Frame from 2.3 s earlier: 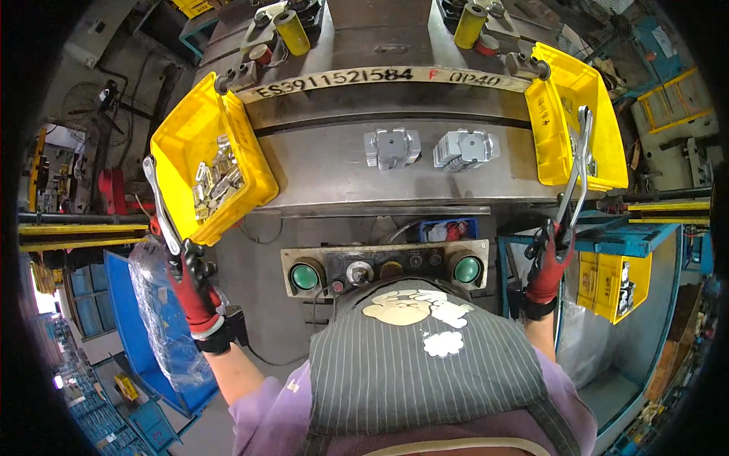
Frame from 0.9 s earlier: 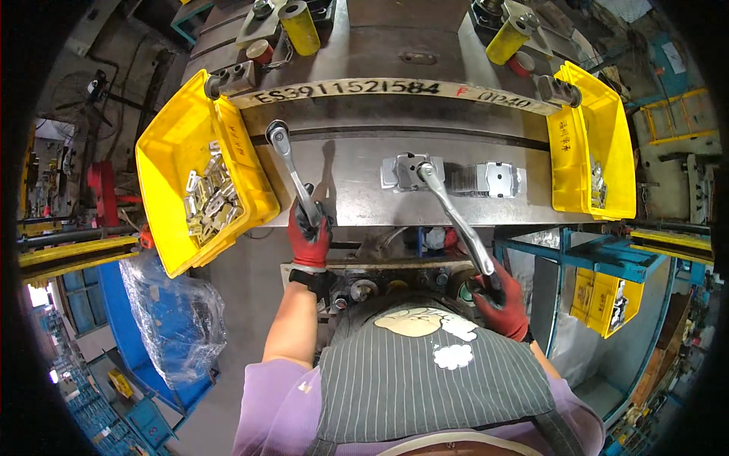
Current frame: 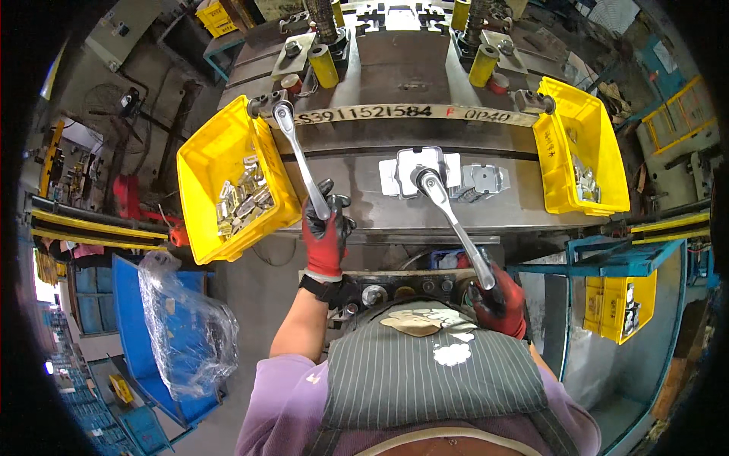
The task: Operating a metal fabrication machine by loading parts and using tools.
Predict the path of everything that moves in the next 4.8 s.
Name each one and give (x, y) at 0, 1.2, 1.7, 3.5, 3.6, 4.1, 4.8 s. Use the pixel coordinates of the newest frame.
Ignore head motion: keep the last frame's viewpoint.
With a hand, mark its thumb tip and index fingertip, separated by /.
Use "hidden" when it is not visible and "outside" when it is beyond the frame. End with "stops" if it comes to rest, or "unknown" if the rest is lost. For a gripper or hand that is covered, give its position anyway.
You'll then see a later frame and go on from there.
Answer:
silver locking pliers: (302, 162) (325, 167) (325, 166) (294, 280) (296, 280) (291, 251) (284, 171)
locking pliers with red grip: (457, 228) (431, 29) (423, 35) (502, 279) (503, 280) (521, 272) (436, 23)
flat stamped metal plate: (420, 171) (392, 20) (386, 21) (393, 22) (393, 22) hidden hidden
left hand: (334, 204)/(326, 186) (343, 208)/(328, 191) (341, 207)/(325, 192) (318, 306)/(306, 294) (318, 306)/(306, 294) (282, 303)/(283, 300) (305, 223)/(301, 207)
right hand: (472, 298)/(491, 258) (441, 52)/(452, 47) (429, 57)/(439, 56) (484, 297)/(489, 288) (484, 297)/(488, 289) (503, 298)/(509, 291) (438, 53)/(442, 48)

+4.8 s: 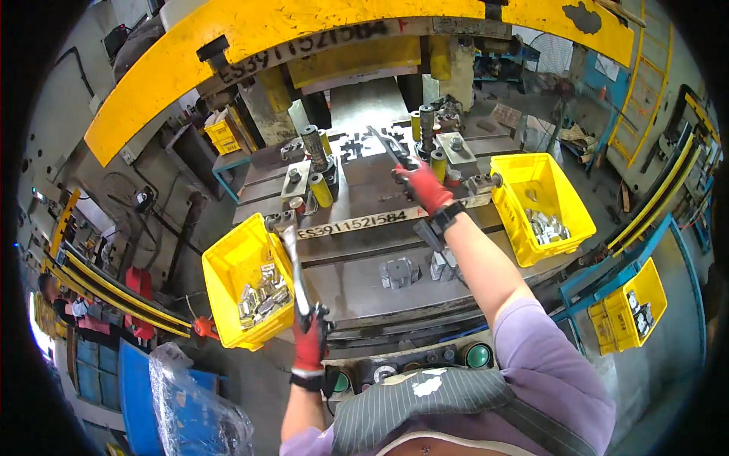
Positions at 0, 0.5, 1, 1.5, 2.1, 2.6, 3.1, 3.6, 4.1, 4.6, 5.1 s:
silver locking pliers: (297, 274) (348, 163) (315, 221) (260, 320) (339, 303) (338, 313) (343, 307) (246, 336) hidden hidden hidden
locking pliers with red grip: (390, 148) (479, 205) (552, 234) (478, 257) (409, 213) (384, 153) (383, 160) (404, 165) (501, 333) stops
flat stamped metal plate: hidden hidden hidden (395, 273) (373, 177) (361, 147) (362, 147) (360, 146) (360, 146) (360, 146) hidden
small bent metal bracket: (372, 142) (459, 167) hidden hidden hidden hidden hidden hidden hidden hidden hidden
small bent metal bracket: (355, 146) (354, 142) (320, 165) hidden hidden hidden hidden hidden hidden hidden hidden
left hand: (317, 311)/(313, 300) (352, 179)/(348, 170) (325, 264)/(325, 256) (282, 347)/(275, 338) (347, 338)/(336, 322) (349, 347)/(334, 328) (352, 343)/(342, 328) (277, 362)/(273, 357) (319, 384)/(315, 380) (329, 387)/(316, 381) (330, 392)/(323, 379)
right hand: (395, 172)/(398, 166) (488, 258)/(492, 242) (538, 277)/(551, 265) (484, 313)/(490, 292) (436, 267)/(440, 236) (398, 177)/(401, 168) (391, 169)/(393, 179) (412, 196)/(405, 191) (489, 355)/(491, 352) (480, 356)/(486, 348) (487, 356)/(489, 351)

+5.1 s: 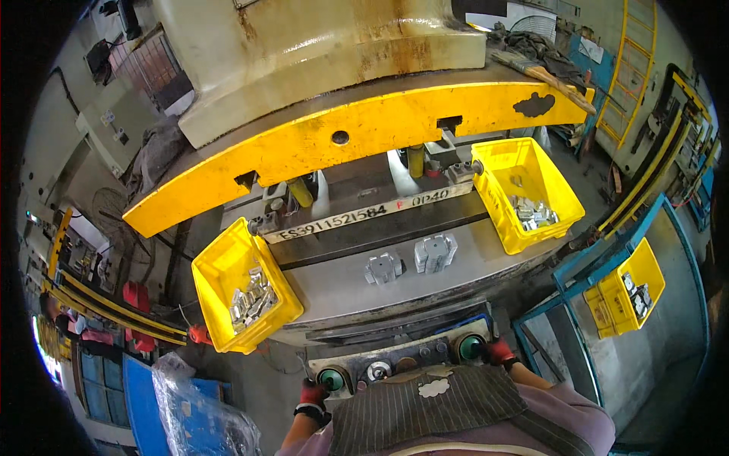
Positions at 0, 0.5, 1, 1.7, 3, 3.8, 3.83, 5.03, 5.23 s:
silver locking pliers: hidden (222, 401) (237, 330) (335, 165) (234, 326) (323, 294) (323, 294) (277, 261) (292, 241)
locking pliers with red grip: (493, 323) (501, 288) (368, 183) (405, 166) (484, 240) (388, 224) (385, 214) (357, 202) (366, 256)
flat stamped metal plate: hidden hidden hidden hidden (378, 270) (357, 198) (353, 188) (335, 180) (332, 236)
small bent metal bracket: hidden (350, 140) (350, 140) (388, 131) hidden hidden hidden hidden hidden
left hand: (328, 389)/(320, 377) (238, 392)/(244, 388) (270, 354)/(265, 348) (338, 193)/(332, 178) (255, 351)/(246, 341) (335, 327)/(326, 313) (335, 327)/(327, 313) (304, 293)/(301, 279) (315, 263)/(313, 252)
right hand: (482, 346)/(484, 341) (484, 291)/(492, 270) (377, 217)/(376, 188) (420, 204)/(418, 191) (483, 287)/(488, 265) (409, 280)/(408, 251) (404, 265)/(402, 237) (370, 238)/(367, 221) (398, 301)/(392, 284)

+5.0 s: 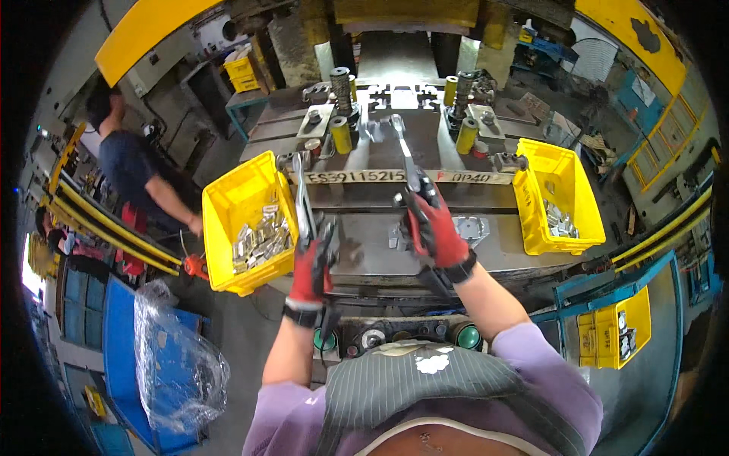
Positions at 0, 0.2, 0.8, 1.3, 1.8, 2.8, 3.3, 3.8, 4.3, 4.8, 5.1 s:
silver locking pliers: (303, 199) (324, 181) (352, 176) (334, 184) (328, 193) (310, 226) (313, 226) (250, 239) (228, 284) hidden hidden
locking pliers with red grip: (408, 157) (402, 216) (418, 251) (428, 248) (434, 244) (414, 110) (410, 112) (414, 115) (469, 133) hidden hidden
flat stamped metal plate: (384, 130) (364, 188) (388, 215) (377, 212) (372, 216) (398, 95) stops
left hand: (324, 241)/(323, 225) (343, 211)/(344, 199) (373, 213)/(375, 199) (359, 217)/(362, 202) (347, 219)/(355, 208) (331, 259)/(327, 244) (330, 265)/(325, 248) (281, 287)/(262, 268) (254, 316)/(239, 303) (319, 341)/(312, 343) (326, 339)/(310, 338)
right hand: (413, 199)/(412, 180) (424, 271)/(421, 252) (440, 300)/(438, 276) (459, 297)/(449, 295) (474, 295)/(460, 285) (405, 133)/(414, 117) (411, 127)/(407, 130) (421, 125)/(414, 125) (463, 185)/(457, 180) (448, 282)/(449, 277) (451, 297)/(453, 292)

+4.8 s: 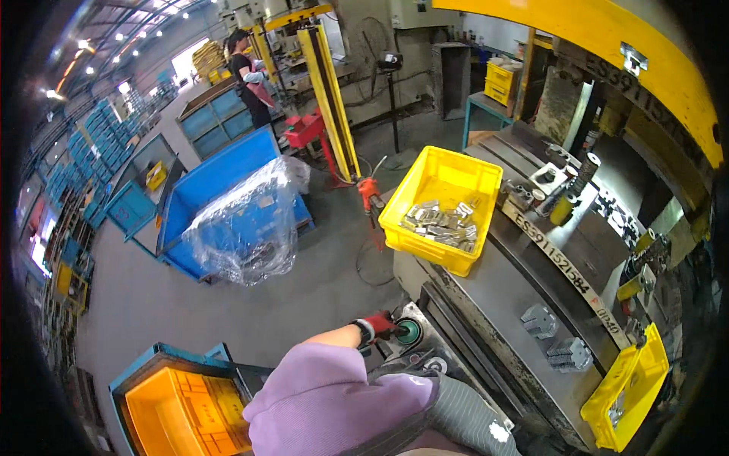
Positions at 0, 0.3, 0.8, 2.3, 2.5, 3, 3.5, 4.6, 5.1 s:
silver locking pliers: hidden hidden hidden (535, 217) (612, 217) (619, 212) (473, 216) (499, 274) (475, 272)
locking pliers with red grip: hidden hidden hidden (654, 252) (647, 314) (618, 438) (614, 430) (633, 277) (630, 241)
flat stamped metal plate: hidden hidden hidden (541, 321) (541, 321) (541, 321) (541, 321) (619, 220) (609, 209)
small bent metal bracket: hidden hidden hidden (649, 213) (656, 266) (647, 403) hidden hidden hidden
small bent metal bracket: hidden hidden hidden (620, 214) (631, 217) (649, 215) (513, 190) hidden hidden
left hand: (401, 329)/(391, 324) (402, 331)/(390, 319) (400, 330)/(394, 321) (507, 250)/(517, 225) (592, 231)/(599, 210) (596, 231)/(599, 231) (453, 257)/(457, 247) (477, 302)/(481, 296) (453, 299)/(458, 282)
right hand: (518, 380)/(521, 377) (505, 391)/(509, 389) (488, 433)/(492, 433) (646, 290)/(658, 279) (622, 358)/(636, 350) outside (578, 446)/(588, 448) (614, 322)/(629, 310) (626, 263)/(631, 261)

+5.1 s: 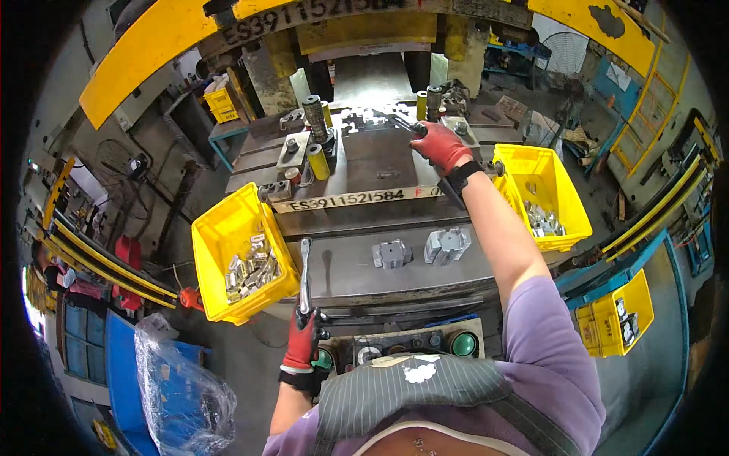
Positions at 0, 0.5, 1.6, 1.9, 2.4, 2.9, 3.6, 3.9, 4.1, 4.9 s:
silver locking pliers: (305, 277) (323, 269) hidden hidden hidden hidden (204, 322) (292, 192) (356, 123) (322, 146)
locking pliers with red grip: (400, 123) (394, 133) (484, 330) (486, 321) (487, 321) (517, 313) (402, 114) (438, 113) (485, 164) (566, 242)
small bent metal bracket: hidden hidden hidden hidden hidden (384, 116) (384, 114) (394, 89) (443, 123) hidden
small bent metal bracket: hidden hidden hidden hidden hidden (363, 118) (363, 118) (363, 118) (372, 110) (346, 106)
left hand: (313, 312)/(303, 297) (327, 307)/(316, 289) (313, 374)/(309, 364) (316, 360)/(307, 356) (319, 363)/(302, 355) (293, 375)/(297, 372) (229, 345)/(217, 337) (290, 231)/(283, 207) (355, 147)/(350, 135) (313, 190)/(317, 182)
right hand: (412, 142)/(417, 134) (411, 130)/(407, 144) (476, 347)/(476, 342) (474, 347)/(474, 341) (472, 348)/(471, 349) (497, 339)/(501, 335) (426, 127)/(429, 120) (457, 145)/(460, 132) (501, 212)/(506, 197) (557, 277)/(571, 269)

